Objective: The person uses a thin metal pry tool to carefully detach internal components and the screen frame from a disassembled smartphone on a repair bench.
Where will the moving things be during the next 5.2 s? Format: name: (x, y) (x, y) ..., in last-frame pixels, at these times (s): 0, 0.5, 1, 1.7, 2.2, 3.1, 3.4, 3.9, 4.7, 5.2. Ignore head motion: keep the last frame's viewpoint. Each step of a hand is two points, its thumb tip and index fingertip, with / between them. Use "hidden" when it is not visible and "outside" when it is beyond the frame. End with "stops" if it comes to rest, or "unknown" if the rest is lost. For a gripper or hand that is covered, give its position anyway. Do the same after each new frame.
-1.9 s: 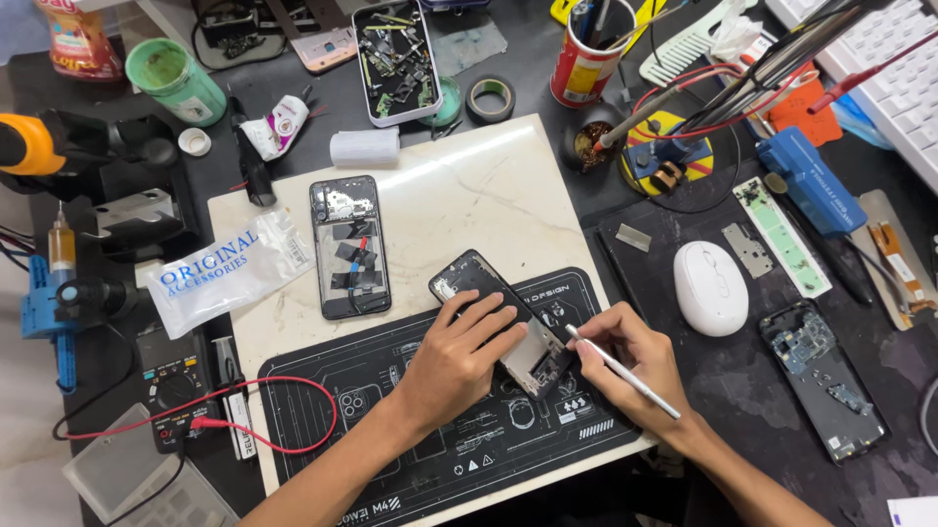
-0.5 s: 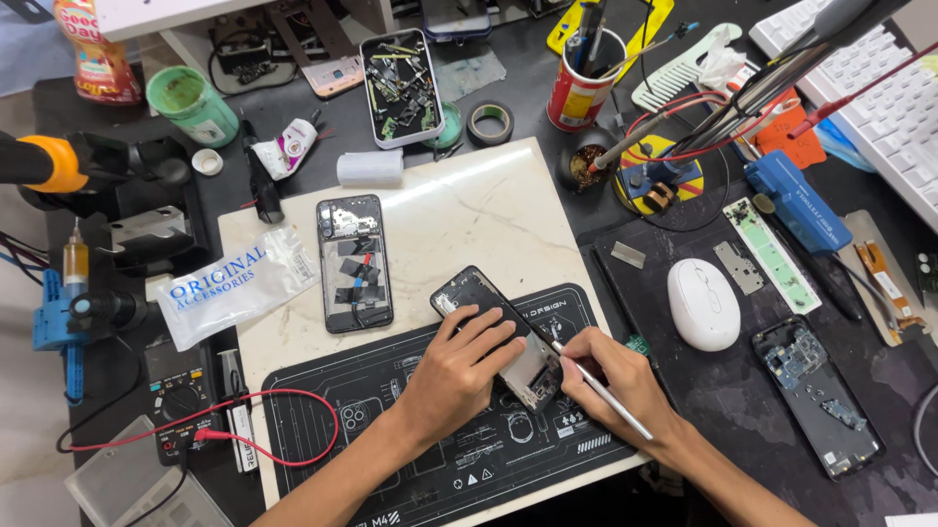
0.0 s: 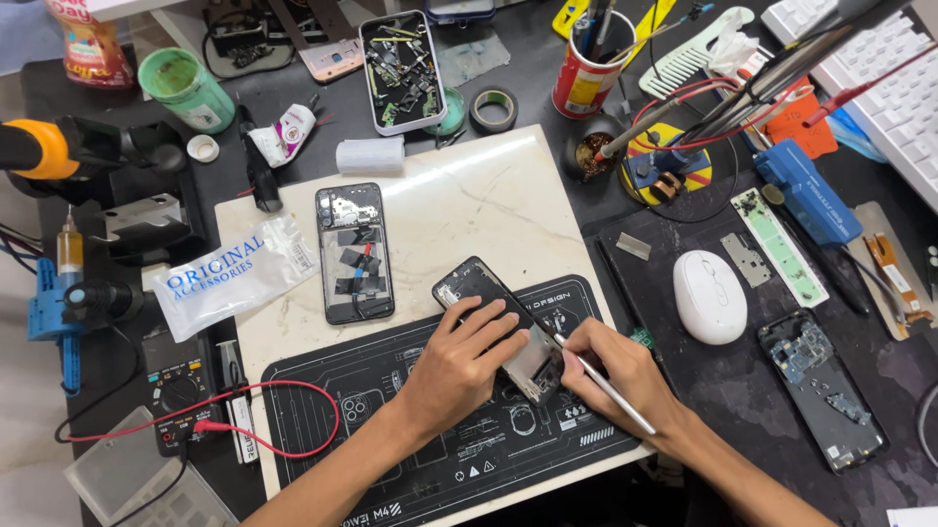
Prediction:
thin silver pry tool: (604, 384) (610, 385) (609, 387) (593, 379) (594, 378) (596, 373) (595, 371) (597, 381) (591, 373) (589, 371)

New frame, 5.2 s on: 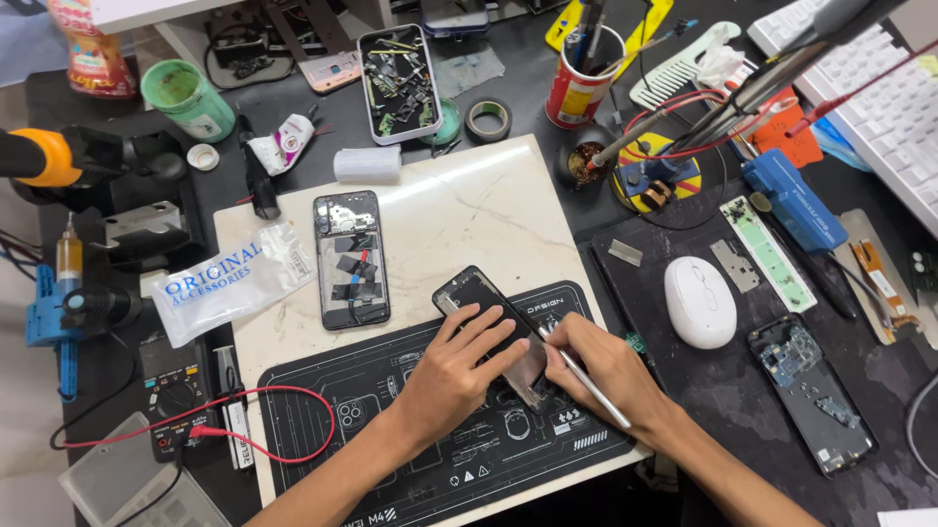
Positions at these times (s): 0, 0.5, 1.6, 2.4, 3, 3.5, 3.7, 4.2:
thin silver pry tool: (586, 379) (588, 384) (592, 385) (586, 380) (603, 393) (603, 410) stops
right hand: (547, 358)/(560, 350) (549, 360)/(564, 354) (551, 363)/(565, 355) (550, 358)/(563, 349) (560, 370)/(563, 358) (562, 384)/(575, 380) stops

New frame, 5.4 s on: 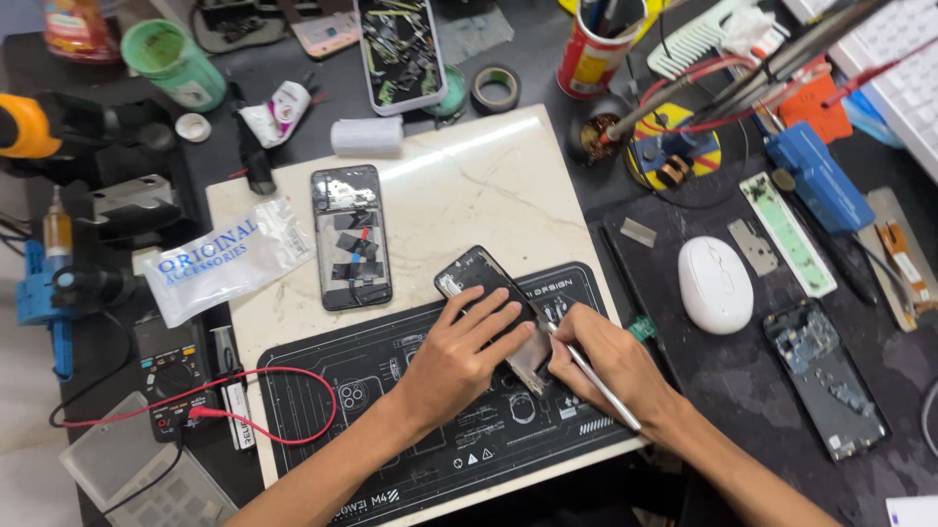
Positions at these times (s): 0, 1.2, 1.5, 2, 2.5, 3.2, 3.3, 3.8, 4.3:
black phone frame with silver plate: (500, 319) (512, 336) (512, 337) stops

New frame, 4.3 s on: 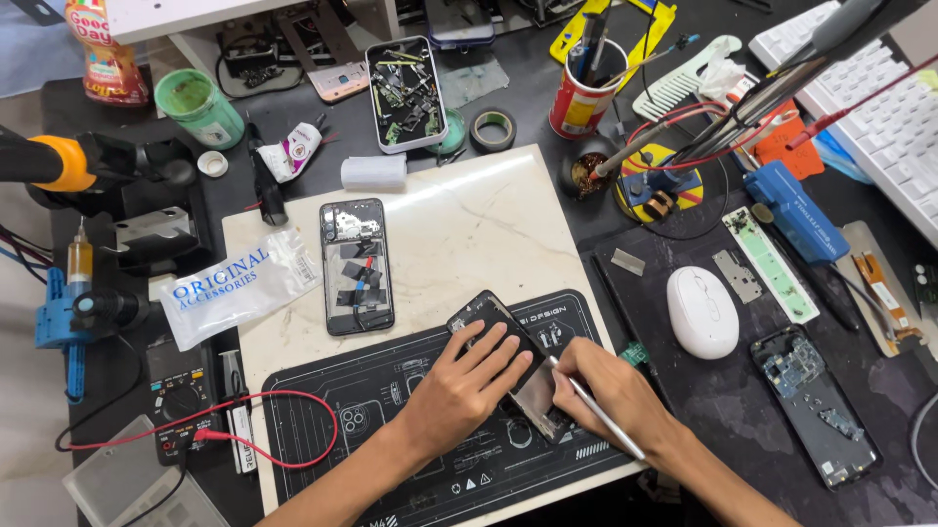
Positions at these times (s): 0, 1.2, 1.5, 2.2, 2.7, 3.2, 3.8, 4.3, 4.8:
thin silver pry tool: (596, 410) (588, 403) (582, 396) (580, 389) (578, 388) (583, 393) (579, 389) (572, 385) (570, 377)
right hand: (554, 380)/(567, 370) (547, 379)/(560, 367) (543, 372)/(557, 363) (541, 369)/(554, 360) (537, 365)/(550, 354) (542, 373)/(555, 360) (535, 365)/(549, 356) (535, 362)/(548, 354) (529, 356)/(545, 348)

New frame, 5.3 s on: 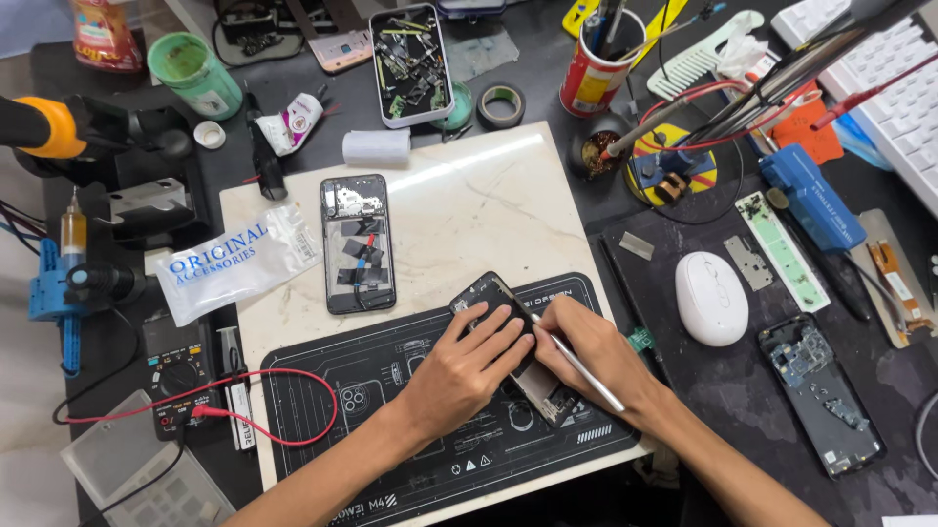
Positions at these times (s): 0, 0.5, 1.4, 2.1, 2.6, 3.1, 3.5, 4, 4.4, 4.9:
thin silver pry tool: (577, 363) (578, 351) (610, 392) stops
right hand: (535, 339)/(552, 330) (538, 329)/(546, 321) (566, 361)/(577, 353) (561, 357)/(573, 351) (562, 356)/(573, 350) (560, 359)/(571, 353) (564, 362)/(577, 356) (563, 354)/(576, 348) (561, 357)/(576, 351) (562, 367)/(568, 347)

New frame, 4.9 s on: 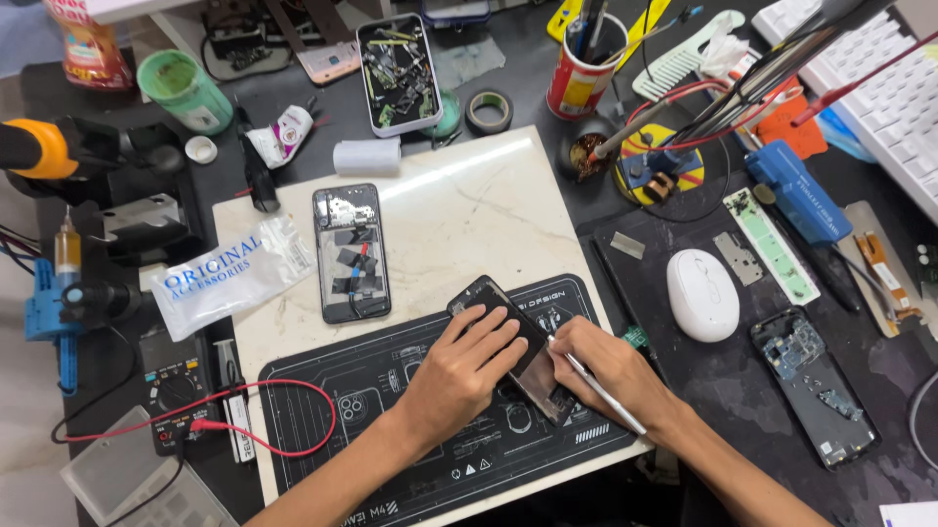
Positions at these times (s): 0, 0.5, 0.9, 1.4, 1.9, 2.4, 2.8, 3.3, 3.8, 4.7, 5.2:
thin silver pry tool: (598, 386) (598, 386) (599, 385) (601, 384) (598, 383) (598, 384) (603, 381) (601, 375) (593, 378) (593, 370) (583, 368)
right hand: (554, 367)/(559, 346) (554, 364)/(559, 345) (552, 358)/(562, 345) (554, 358)/(563, 349) (556, 359)/(560, 342) (552, 357)/(559, 342) (554, 361)/(559, 344) (555, 355)/(559, 339) (548, 351)/(553, 339) (544, 346)/(554, 336) (540, 342)/(546, 329)

